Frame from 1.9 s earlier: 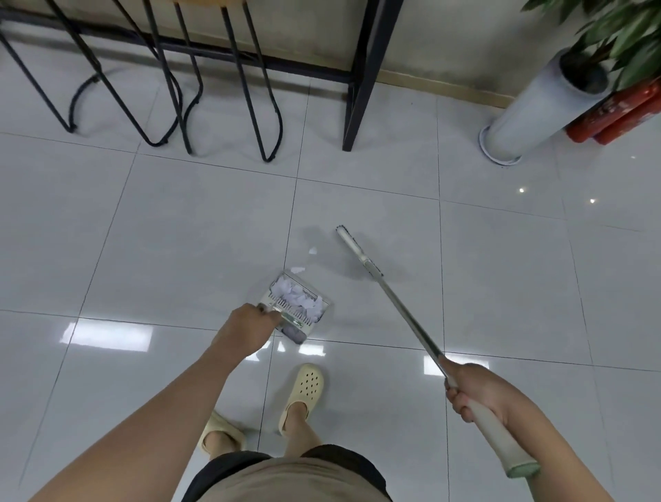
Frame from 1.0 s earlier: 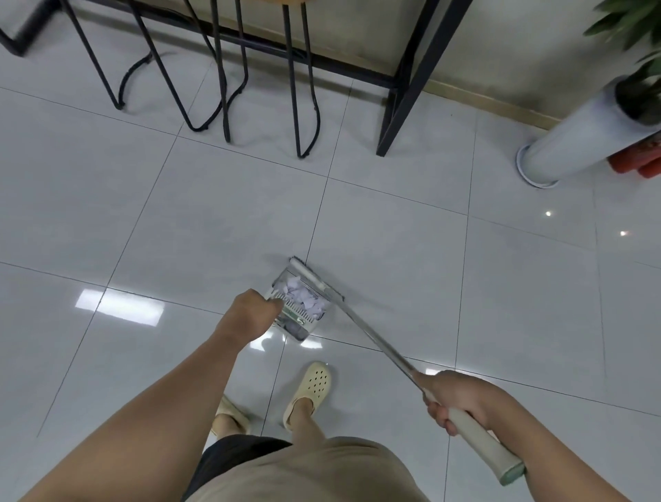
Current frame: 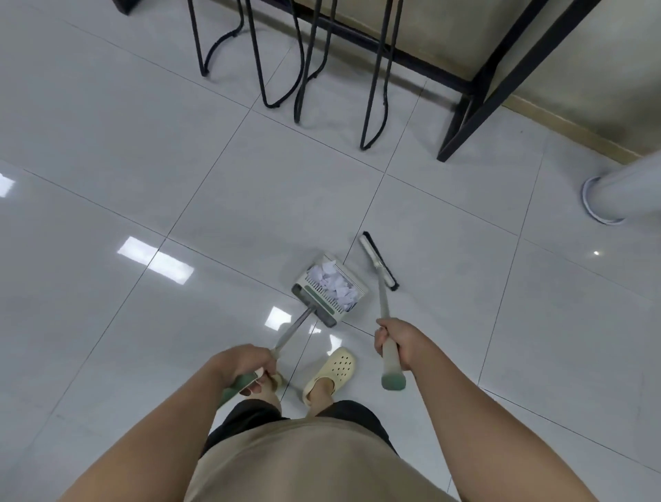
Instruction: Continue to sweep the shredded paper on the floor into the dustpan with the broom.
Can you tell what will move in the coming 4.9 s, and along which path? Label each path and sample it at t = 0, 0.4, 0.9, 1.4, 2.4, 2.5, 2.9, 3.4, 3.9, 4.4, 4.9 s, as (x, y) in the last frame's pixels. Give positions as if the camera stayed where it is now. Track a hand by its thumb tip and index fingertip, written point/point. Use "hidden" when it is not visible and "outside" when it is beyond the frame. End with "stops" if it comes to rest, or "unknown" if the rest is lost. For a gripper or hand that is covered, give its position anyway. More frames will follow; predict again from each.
long-handled broom: (383, 295) (303, 249) (168, 170) outside outside outside outside outside outside outside outside
long-handled dustpan: (326, 294) (261, 259) (99, 166) outside outside outside outside outside outside outside outside
pile of shredded white paper: (333, 284) (200, 243) outside outside outside outside outside outside outside outside outside
left hand: (271, 376)/(267, 378) (216, 332)/(208, 337) (109, 272)/(102, 286) outside outside outside outside outside outside outside outside
right hand: (376, 328)/(379, 331) (285, 290)/(281, 286) (175, 225)/(177, 220) (4, 68)/outside outside outside outside outside outside outside outside

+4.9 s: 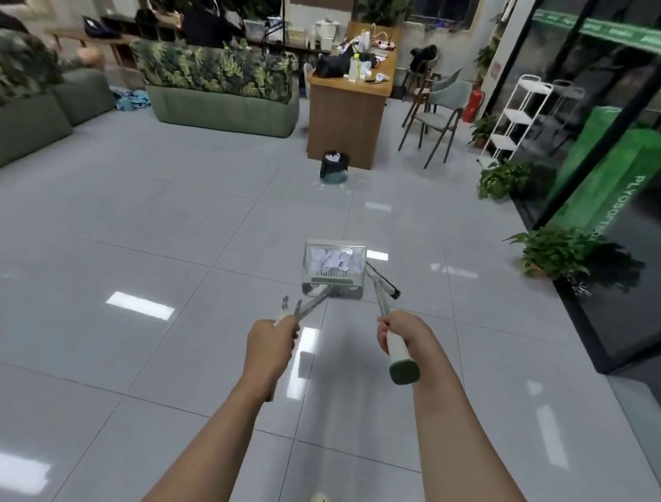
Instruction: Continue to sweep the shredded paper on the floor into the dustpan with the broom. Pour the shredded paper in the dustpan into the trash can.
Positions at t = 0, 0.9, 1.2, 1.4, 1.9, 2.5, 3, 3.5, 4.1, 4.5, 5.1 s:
long-handled broom: (381, 298) (344, 129) (352, 107) (356, 97) (368, 89) (374, 95) (373, 96) (373, 96) (370, 97) stops
long-handled dustpan: (334, 272) (321, 101) (334, 86) (338, 80) (351, 73) (360, 81) (356, 83) (357, 78) (353, 71) (337, 67) (319, 96)
pile of shredded white paper: (337, 260) (321, 112) (331, 97) (336, 90) (349, 83) (355, 88) (347, 97) stops
left hand: (296, 323)/(297, 339) (309, 118)/(309, 123) (322, 99)/(323, 104) (328, 95)/(329, 96) (340, 84)/(341, 86) (344, 95)/(347, 98) (340, 101)/(345, 104) (342, 98)/(346, 102) (338, 90)/(342, 95) (332, 74)/(331, 85) (321, 101)/(322, 100)
right hand: (381, 329)/(376, 327) (345, 143)/(344, 140) (352, 117)/(352, 114) (357, 108)/(358, 104) (369, 98)/(369, 94) (377, 100)/(377, 98) (379, 103)/(380, 98) (379, 103)/(380, 98) (375, 104)/(377, 99) stops

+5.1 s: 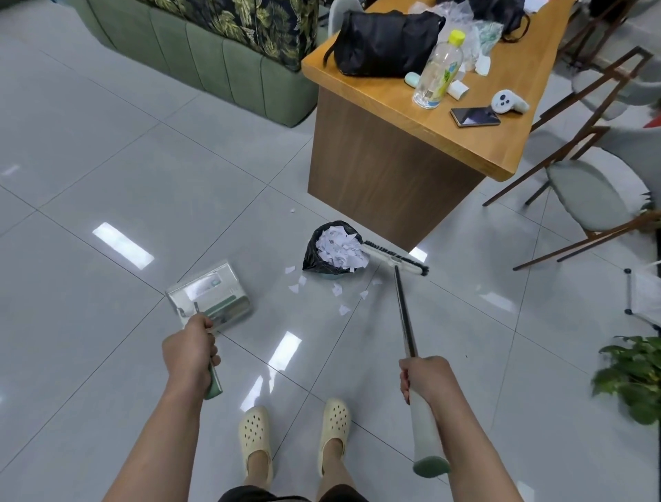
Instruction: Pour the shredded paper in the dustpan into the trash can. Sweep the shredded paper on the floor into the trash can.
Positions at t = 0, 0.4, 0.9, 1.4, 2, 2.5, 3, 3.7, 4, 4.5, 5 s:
long-handled broom: (405, 316) (360, 302) (365, 301) (393, 306) (455, 300) (441, 259) (405, 249) (389, 277) (387, 270) (389, 266) (406, 247)
long-handled dustpan: (210, 298) (230, 296) (237, 305) (265, 324) (331, 327) (261, 322) stops
small trash can with black liner: (334, 249) (334, 249) (334, 249) (334, 249) (334, 249) (334, 249) (334, 249) (338, 244) (339, 239) (341, 245) (348, 243)
pile of shredded white paper: (341, 248) (322, 245) (335, 251) (335, 251) (335, 251) (335, 251) (335, 251) (336, 248) (339, 243) (340, 249) (347, 247)
left hand: (208, 324)/(206, 328) (213, 313)/(212, 317) (226, 305)/(229, 325) (257, 289)/(245, 316) (308, 295)/(289, 282) (358, 278)/(345, 271) (343, 264)/(334, 261) (336, 267)/(339, 266) (344, 260)/(345, 262) (348, 265)/(346, 267) (354, 265)/(352, 266)
right hand: (404, 373)/(403, 374) (368, 373)/(367, 367) (381, 386)/(381, 383) (399, 388)/(399, 394) (458, 344)/(456, 347) (448, 284)/(450, 286) (428, 283)/(430, 287) (400, 310)/(408, 315) (398, 302)/(406, 311) (400, 292)/(406, 306) (411, 263)/(418, 274)

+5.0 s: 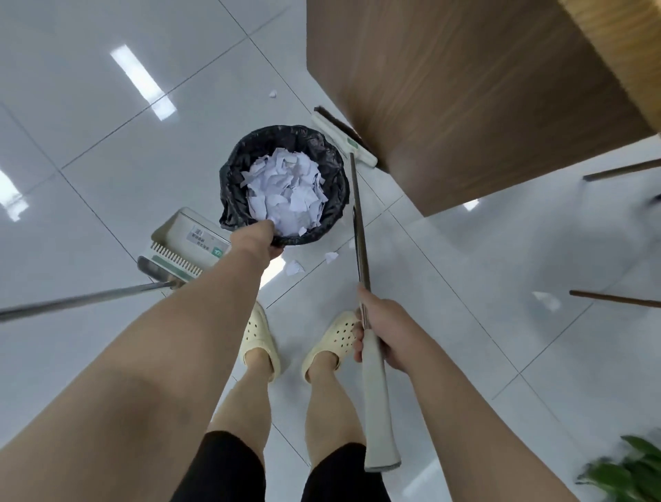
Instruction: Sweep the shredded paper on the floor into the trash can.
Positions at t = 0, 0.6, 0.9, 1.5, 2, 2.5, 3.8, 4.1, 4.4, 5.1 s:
long-handled broom: (362, 248) (331, 299) (331, 320) (329, 343) (332, 347) outside (218, 335) (71, 253) outside outside
long-handled dustpan: (186, 250) (186, 250) (186, 250) (186, 250) (186, 250) (185, 277) (175, 216) (180, 213) (180, 209) (167, 208)
small trash can with black liner: (284, 185) (241, 284) (239, 340) (257, 363) stops
pile of shredded white paper: (285, 191) (242, 290) (241, 344) (257, 363) stops
left hand: (276, 233)/(272, 233) (217, 344)/(213, 344) (214, 394)/(211, 385) (236, 413)/(238, 403) (2, 447)/outside outside outside outside outside outside
right hand: (355, 286)/(357, 316) (327, 337)/(330, 346) (328, 357)/(330, 365) (324, 378)/(325, 383) (327, 383)/(333, 400) outside (178, 393)/(167, 380) (11, 321)/outside outside outside

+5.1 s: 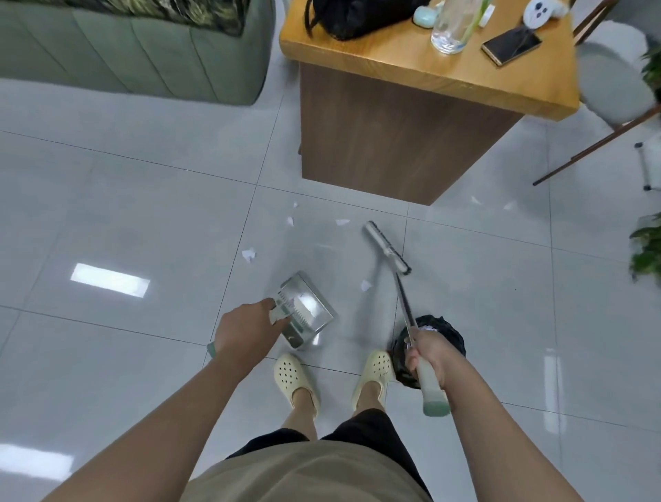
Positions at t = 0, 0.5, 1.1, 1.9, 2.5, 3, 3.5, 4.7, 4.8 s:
long-handled broom: (401, 292) (354, 320) (361, 253) (309, 201) (208, 254) (234, 250) (244, 299) (142, 342) (138, 339)
long-handled dustpan: (302, 309) (319, 315) (273, 305) (228, 276) (214, 262) (214, 269) (204, 283) (198, 309) (198, 309)
left hand: (288, 311)/(272, 313) (310, 307)/(298, 308) (202, 320)/(187, 341) (155, 251)/(139, 265) (117, 219)/(95, 230) (111, 238)/(92, 261) (58, 260)/(16, 295) (77, 303)/(51, 319) (74, 304)/(52, 319)
right hand: (410, 338)/(410, 344) (390, 356)/(387, 370) (368, 271)/(368, 282) (301, 243)/(297, 244) (228, 289)/(241, 300) (246, 287)/(244, 302) (241, 328)/(238, 335) (153, 377)/(134, 393) (152, 369)/(136, 385)

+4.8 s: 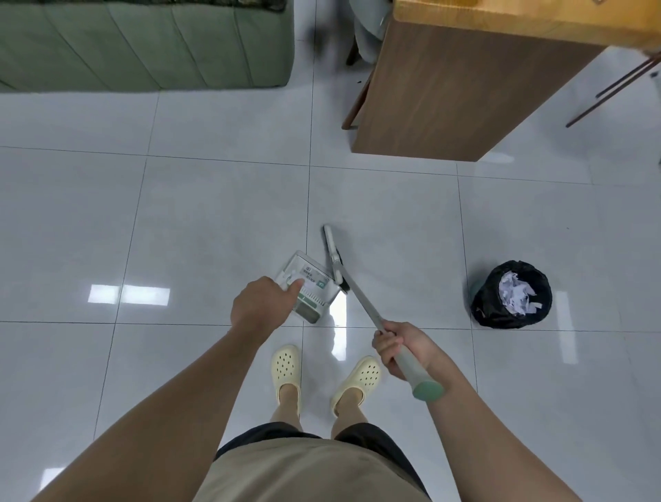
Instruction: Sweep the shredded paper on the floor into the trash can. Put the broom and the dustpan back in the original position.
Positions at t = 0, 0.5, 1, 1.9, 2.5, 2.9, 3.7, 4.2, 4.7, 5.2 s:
long-handled broom: (362, 298) (369, 290) (392, 282) (388, 302) (482, 341) outside outside outside outside outside
long-handled dustpan: (308, 287) (286, 305) (299, 307) (313, 314) (326, 323) (500, 283) outside outside outside outside
left hand: (298, 277)/(271, 296) (268, 305)/(239, 330) (295, 306)/(269, 321) (312, 294)/(286, 308) (336, 366)/(331, 370) (464, 367)/(452, 366) (555, 383)/(546, 375) (529, 342)/(520, 340) (513, 310)/(506, 307) (601, 359)/(598, 358)
right hand: (380, 322)/(384, 335) (389, 312)/(393, 322) (416, 313)/(416, 330) (413, 336)/(420, 357) (488, 371)/(495, 393) (651, 415)/(653, 441) outside outside (657, 478)/outside outside

